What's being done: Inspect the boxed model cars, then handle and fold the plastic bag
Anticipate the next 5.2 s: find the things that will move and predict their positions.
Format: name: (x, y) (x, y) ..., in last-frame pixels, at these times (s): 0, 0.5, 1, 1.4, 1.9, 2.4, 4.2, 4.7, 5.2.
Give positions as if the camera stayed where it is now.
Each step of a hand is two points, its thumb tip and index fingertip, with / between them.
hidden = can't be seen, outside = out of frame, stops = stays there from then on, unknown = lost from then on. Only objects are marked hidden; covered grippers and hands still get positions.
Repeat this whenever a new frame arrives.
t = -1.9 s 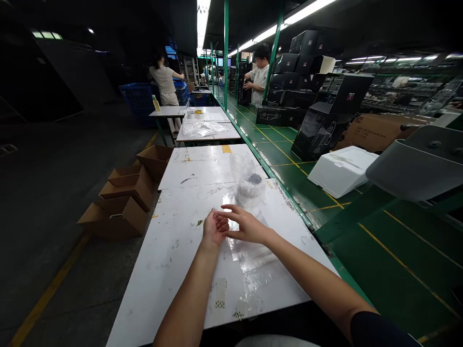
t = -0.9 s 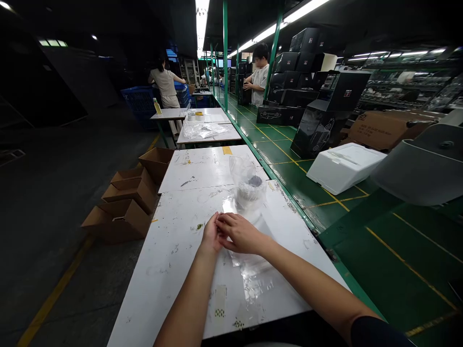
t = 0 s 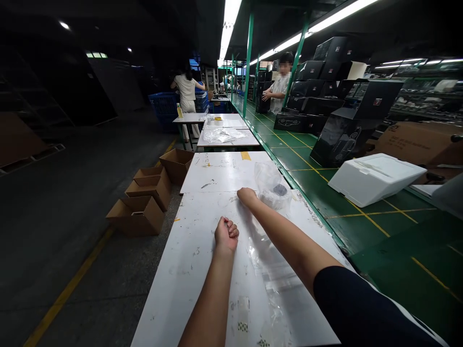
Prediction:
crumpled bag of white parts: (275, 192) (275, 192) (275, 192) (275, 192) (271, 200) (273, 192) (270, 172) stops
left hand: (225, 217)/(226, 221) (228, 217)/(231, 218) (240, 214)/(241, 222) (233, 217)/(234, 228) (263, 234)/(264, 227) (260, 243)/(261, 233) (246, 220)/(257, 214) unknown
right hand: (244, 202)/(242, 198) (233, 194)/(231, 195) (246, 233)/(242, 236) (236, 249)/(231, 242) (273, 213)/(274, 195) (278, 198)/(285, 194) (239, 235)/(232, 224) unknown

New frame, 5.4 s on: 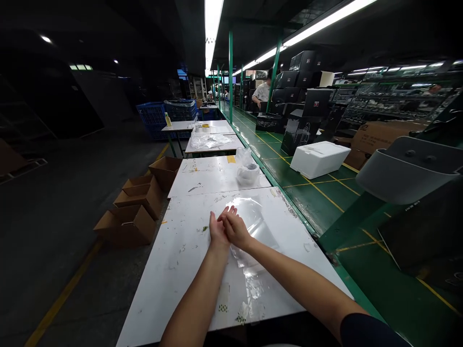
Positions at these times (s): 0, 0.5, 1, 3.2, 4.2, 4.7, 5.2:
flat clear plastic bags: (255, 226) (255, 226) (255, 226) (253, 231) (252, 234) (254, 235) (256, 236)
left hand: (213, 211)/(231, 205) (243, 209)/(244, 205) (242, 203)/(240, 201) (248, 222)/(249, 217) (220, 209)/(219, 210) (241, 231)/(228, 213) (247, 226)/(235, 212)
right hand: (223, 216)/(219, 221) (240, 205)/(228, 194) (237, 201)/(231, 196) unknown

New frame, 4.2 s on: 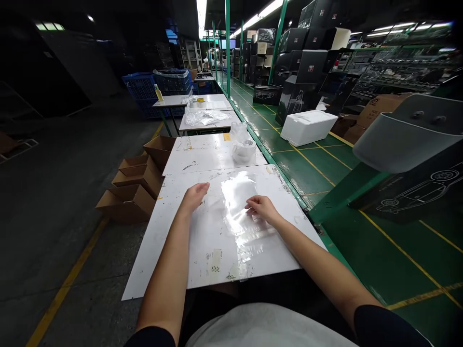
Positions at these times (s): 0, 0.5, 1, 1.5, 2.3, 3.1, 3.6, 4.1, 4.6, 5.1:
left hand: (211, 184)/(211, 186) (233, 206)/(220, 189) (240, 201)/(228, 188) (236, 194)/(220, 184) (206, 188)/(200, 190) (230, 197)/(222, 195) (229, 200)/(226, 196) (236, 194)/(234, 197) (229, 185)/(231, 182) (231, 180)/(225, 177)
right hand: (248, 201)/(246, 204) (258, 205)/(257, 201) (259, 207)/(263, 194) (250, 175)/(256, 173) (259, 191)/(260, 187) (252, 220)/(251, 209) (255, 206)/(248, 202) (254, 205)/(249, 190) (253, 205)/(249, 196) (250, 206)/(248, 204)

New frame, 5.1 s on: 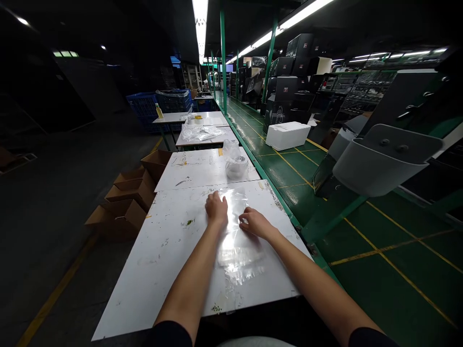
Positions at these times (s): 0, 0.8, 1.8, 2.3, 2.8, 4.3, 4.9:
flat clear plastic bags: (237, 229) (235, 230) (238, 231) (241, 235) (230, 230) (227, 230) (228, 239)
left hand: (222, 198)/(217, 194) (224, 207)/(217, 208) (237, 212)/(226, 211) (235, 222)/(231, 213) (222, 220)/(230, 208) (194, 219)/(192, 221) (185, 226)/(181, 218)
right hand: (241, 225)/(240, 223) (242, 226)/(240, 221) (238, 225)/(236, 203) (233, 222)/(234, 203) (239, 210)/(242, 187) (252, 215)/(254, 208) (251, 224)/(253, 216)

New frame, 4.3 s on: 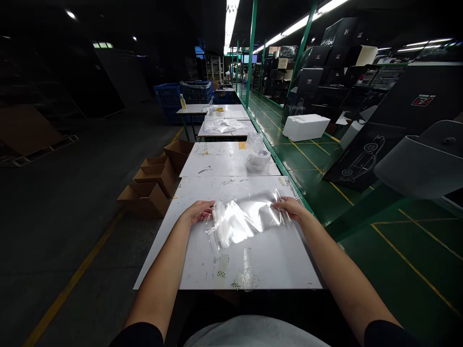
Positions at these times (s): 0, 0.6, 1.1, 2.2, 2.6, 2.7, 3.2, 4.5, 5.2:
flat clear plastic bags: (246, 218) (246, 227) (251, 210) (246, 199) (247, 203) (247, 203) (249, 205) (246, 204) (246, 203)
left hand: (217, 203)/(214, 205) (209, 209)/(204, 201) (209, 206)/(203, 205) (222, 208)/(221, 204) (223, 212)/(223, 206) (224, 213)/(224, 208) (227, 216)/(228, 211) (223, 211)/(222, 204) (224, 213)/(222, 202)

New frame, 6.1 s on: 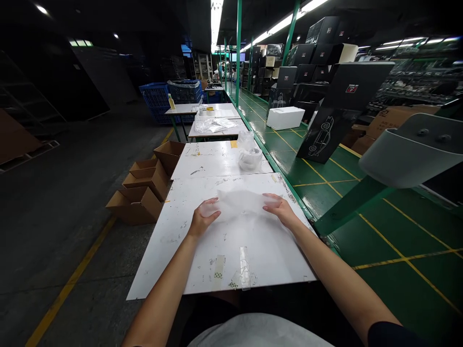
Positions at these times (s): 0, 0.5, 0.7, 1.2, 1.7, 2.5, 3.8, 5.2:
flat clear plastic bags: (241, 203) (239, 204) (240, 205) (239, 209) (241, 211) (238, 208) (240, 232) (238, 224)
left hand: (220, 212)/(218, 202) (222, 213)/(220, 208) (220, 212)/(219, 209) (216, 213)/(216, 208) (218, 210)/(218, 200) (194, 196)/(197, 197) (237, 212)/(237, 217) (232, 212)/(231, 216)
right hand: (264, 208)/(262, 198) (262, 207)/(260, 202) (264, 204)/(263, 203) (266, 207)/(264, 205) (266, 207)/(264, 205) (269, 197)/(268, 193) (254, 193)/(244, 182) (247, 184)/(247, 185)

